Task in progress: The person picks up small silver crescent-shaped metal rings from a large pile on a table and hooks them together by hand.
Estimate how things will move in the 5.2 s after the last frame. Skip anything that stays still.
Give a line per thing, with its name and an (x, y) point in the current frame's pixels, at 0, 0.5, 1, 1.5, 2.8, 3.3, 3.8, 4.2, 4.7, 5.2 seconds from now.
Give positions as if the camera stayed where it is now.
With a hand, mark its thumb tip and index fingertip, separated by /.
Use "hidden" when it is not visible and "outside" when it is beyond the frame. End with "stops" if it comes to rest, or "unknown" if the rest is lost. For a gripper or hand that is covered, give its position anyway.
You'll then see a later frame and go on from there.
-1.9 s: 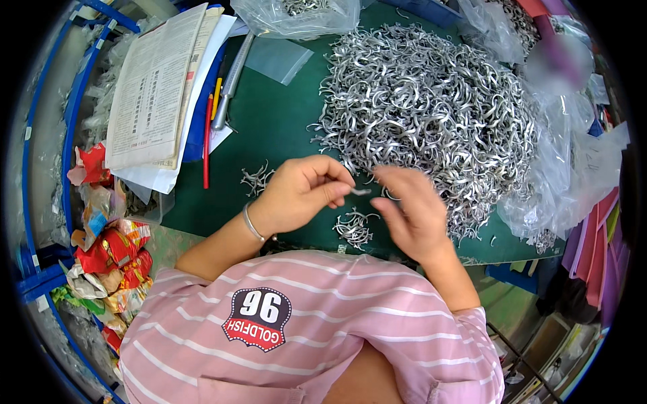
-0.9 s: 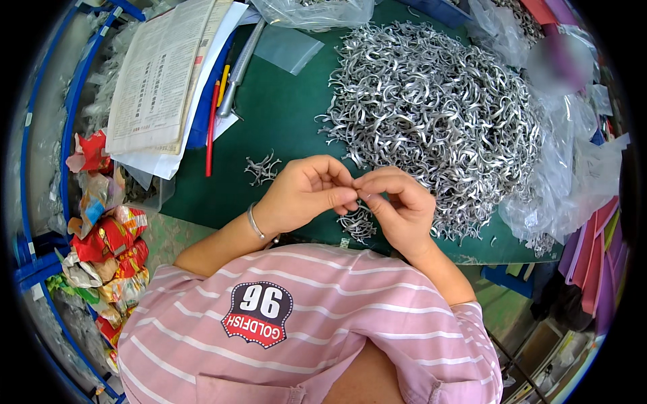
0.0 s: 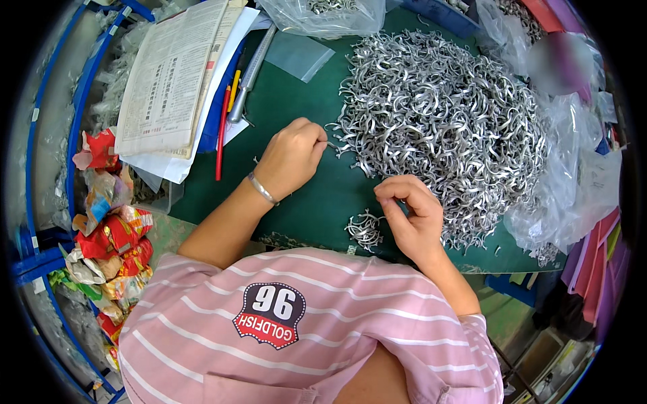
silver crescent metal piece: (333, 145) (363, 190) (343, 184) hidden hidden hidden hidden hidden hidden hidden
silver crescent metal piece: hidden hidden hidden (333, 125) (361, 180) (364, 193) hidden hidden hidden hidden
silver crescent metal piece: hidden hidden hidden hidden hidden hidden (365, 179) (357, 195) (278, 162) hidden
left hand: (323, 144)/(321, 138) (354, 194)/(357, 172) (321, 181)/(320, 176) (325, 128)/(325, 120) (345, 171)/(352, 168) (351, 186)/(355, 182) (268, 160)/(268, 157) (348, 202)/(351, 185) (272, 164)/(273, 159) (328, 162)/(330, 156)
right hand: (384, 198)/(380, 192) (363, 194)/(364, 185) (377, 191)/(380, 174) (378, 195)/(374, 189) (374, 186)/(382, 168) (372, 194)/(380, 177) (367, 193)/(376, 191) (364, 204)/(366, 200) (365, 203)/(365, 193) (369, 201)/(367, 190)

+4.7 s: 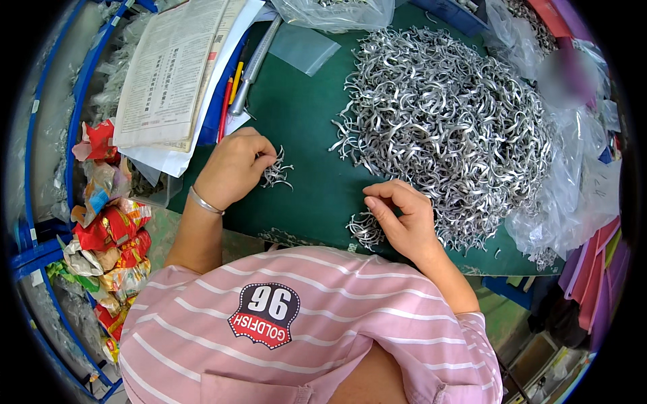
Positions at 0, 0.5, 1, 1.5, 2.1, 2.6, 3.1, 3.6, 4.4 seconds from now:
silver crescent metal piece: hidden (340, 152) (356, 188) hidden hidden hidden hidden hidden hidden
silver crescent metal piece: hidden hidden hidden (361, 185) (365, 198) (378, 201) (365, 216) hidden hidden
left hand: (273, 158)/(273, 153) (330, 157)/(332, 151) (342, 168)/(346, 163) (349, 195)/(348, 186) (353, 187)/(358, 187) (350, 196)/(352, 191) (348, 178)/(359, 169) (358, 198)/(363, 176) (363, 207)/(370, 197)
right hand: (367, 200)/(367, 190) (371, 198)/(369, 188) (365, 192)/(364, 183) (379, 217)/(389, 212) (372, 202)/(372, 193) (378, 214)/(382, 207) (366, 227)/(372, 218) (372, 208)/(379, 200) (403, 210)/(405, 207)

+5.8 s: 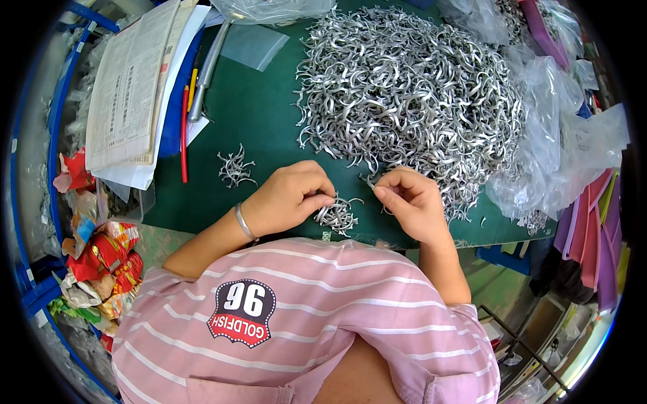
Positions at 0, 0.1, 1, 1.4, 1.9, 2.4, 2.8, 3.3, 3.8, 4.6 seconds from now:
silver crescent metal piece: (368, 183) (369, 187) (347, 185) hidden hidden hidden hidden hidden hidden hidden
silver crescent metal piece: hidden hidden (365, 177) (363, 188) (350, 205) hidden hidden hidden hidden hidden
silver crescent metal piece: hidden hidden hidden hidden hidden hidden (330, 154) (329, 170) hidden hidden
silver crescent metal piece: hidden hidden hidden hidden hidden hidden hidden hidden (293, 136) (329, 163)
left hand: (328, 202)/(331, 195) (336, 197)/(338, 187) (344, 177)/(346, 168) (332, 208)/(338, 199) (338, 206)/(338, 201) (298, 138)/(292, 133) (289, 136)/(287, 131) (321, 177)/(318, 159) (294, 137)/(290, 128) (319, 167)/(316, 166)
right hand: (375, 192)/(376, 191) (377, 193)/(378, 194) (368, 186)/(370, 180) (369, 189)/(378, 180) (356, 209)/(360, 200) (350, 197)/(350, 191) (339, 166)/(342, 156) (337, 180)/(343, 176) (338, 209)/(340, 206) (339, 177)/(340, 167)

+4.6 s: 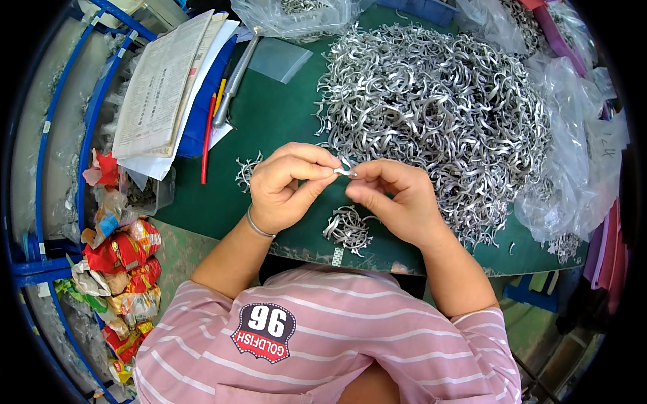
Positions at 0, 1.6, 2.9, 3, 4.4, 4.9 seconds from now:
silver crescent metal piece: hidden hidden (329, 141) (343, 156) hidden hidden
silver crescent metal piece: hidden hidden hidden hidden (331, 165) (334, 149)
left hand: (332, 175)/(328, 172) (340, 177)/(336, 170) (319, 147)/(319, 143) (324, 151)/(326, 147) (324, 170)/(321, 160) (333, 154)/(334, 141)
right hand: (354, 188)/(355, 177) (350, 188)/(354, 179) (359, 177)/(359, 166) (358, 177)/(358, 165) (550, 204)/(553, 201) (420, 162)/(424, 145)

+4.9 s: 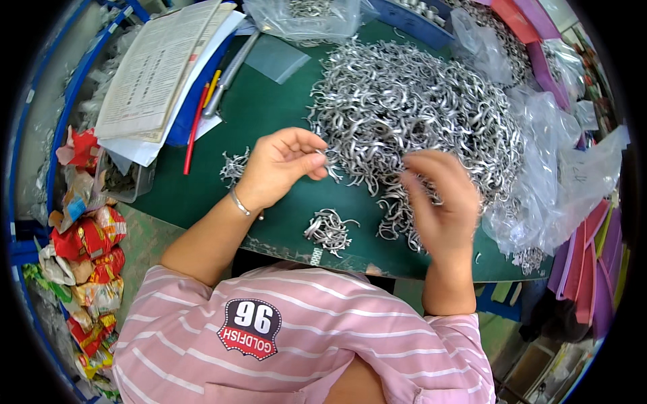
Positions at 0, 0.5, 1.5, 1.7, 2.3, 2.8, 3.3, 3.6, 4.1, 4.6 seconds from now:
silver crescent metal piece: (322, 154) (336, 175) hidden hidden hidden hidden hidden hidden hidden hidden
silver crescent metal piece: hidden hidden hidden hidden (318, 159) (344, 171) (340, 173) (241, 159) hidden hidden
silver crescent metal piece: hidden hidden hidden hidden hidden hidden hidden (323, 177) (327, 170) (348, 182)
left hand: (322, 159)/(324, 146) (330, 183)/(335, 166) (321, 174)/(322, 163) (318, 167)/(318, 160) (311, 151)/(315, 145) (332, 179)/(337, 167) (323, 170)/(324, 163) (232, 159)/(235, 153) (315, 175)/(310, 171) (333, 187)/(332, 178)
right hand: (405, 174)/(412, 160) (345, 189)/(346, 180) (330, 232)/(331, 222) (344, 193)/(349, 187) (353, 178)/(352, 173) (346, 183)/(348, 175) (351, 181)/(360, 163) (354, 180)/(359, 175) (353, 176)/(358, 167) (340, 194)/(343, 184)

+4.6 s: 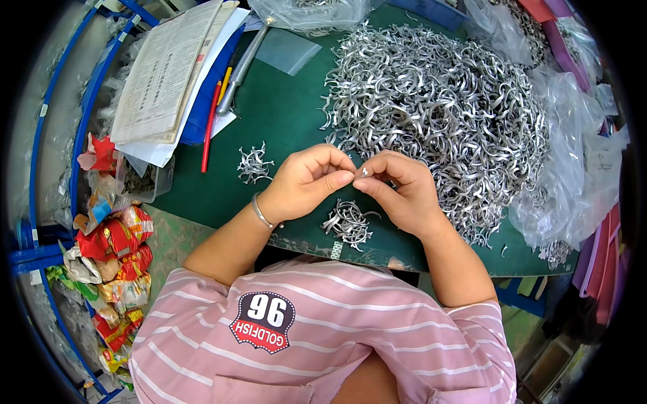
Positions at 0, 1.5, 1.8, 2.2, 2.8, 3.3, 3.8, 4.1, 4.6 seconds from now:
silver crescent metal piece: (364, 172) (357, 162) (366, 189) hidden hidden hidden hidden hidden hidden
silver crescent metal piece: hidden hidden hidden (337, 155) (356, 166) (347, 182) hidden hidden hidden
silver crescent metal piece: hidden hidden hidden hidden hidden hidden (335, 155) (352, 174) (346, 194)
left hand: (350, 178)/(349, 169) (345, 163)/(346, 160) (322, 133)/(325, 129) (330, 160)/(330, 152) (345, 187)/(349, 160) (343, 170)/(341, 172) (326, 156)/(325, 149) (338, 167)/(336, 163) (332, 156)/(326, 148)
right hand: (357, 185)/(360, 174) (364, 172)/(362, 158) (364, 185)/(363, 174) (349, 207)/(346, 193) (370, 167)/(371, 166) (354, 198)/(357, 190) (351, 199)/(356, 194) (357, 179)/(358, 165) (356, 192)/(353, 186)

